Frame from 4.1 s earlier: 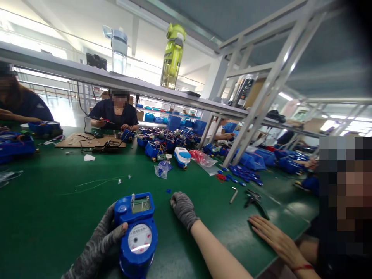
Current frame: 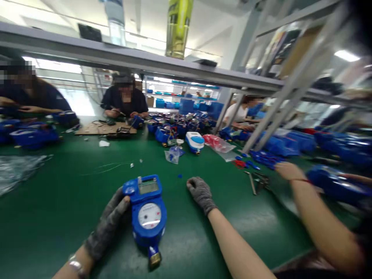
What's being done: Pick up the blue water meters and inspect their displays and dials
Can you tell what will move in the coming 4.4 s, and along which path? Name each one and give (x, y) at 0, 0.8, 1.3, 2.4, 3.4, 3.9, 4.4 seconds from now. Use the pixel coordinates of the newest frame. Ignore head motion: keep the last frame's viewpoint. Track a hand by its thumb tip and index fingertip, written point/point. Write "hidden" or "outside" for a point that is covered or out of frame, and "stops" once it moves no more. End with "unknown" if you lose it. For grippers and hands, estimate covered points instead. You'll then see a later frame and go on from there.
blue water meter with LCD and white dial: hidden (143, 209) (142, 208) (141, 195) (142, 195) stops
right hand: (190, 184)/(189, 184) (143, 205)/(140, 206) (135, 201)/(133, 202) (132, 207)/(133, 202) (134, 205)/(133, 200) unknown

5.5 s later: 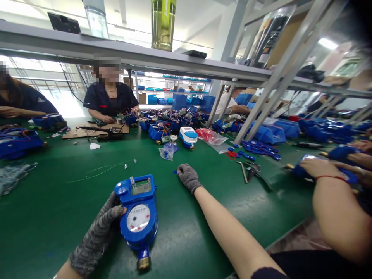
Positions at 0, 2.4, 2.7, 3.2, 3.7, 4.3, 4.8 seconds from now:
blue water meter with LCD and white dial: (138, 211) (142, 208) (142, 203) (141, 201) (142, 199) stops
left hand: (127, 204)/(125, 185) (138, 233)/(130, 195) (138, 220)/(131, 192) (135, 215)/(131, 196) (129, 202)/(124, 191) (128, 196)/(127, 187) (128, 195)/(126, 186)
right hand: (179, 169)/(179, 170) (170, 199)/(168, 195) (180, 175)/(179, 173) (178, 171)/(178, 173) (181, 180)/(181, 181) (169, 196)/(166, 195) (170, 199)/(167, 198)

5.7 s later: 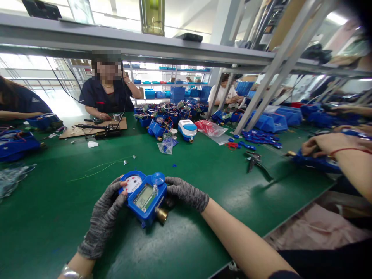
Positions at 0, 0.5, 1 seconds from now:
blue water meter with LCD and white dial: (143, 195) (142, 195) (142, 219)
left hand: (127, 193)/(125, 184) (125, 197)/(125, 185) (135, 241)/(127, 198)
right hand: (162, 191)/(157, 187) (161, 187)/(156, 184) (162, 200)/(155, 196)

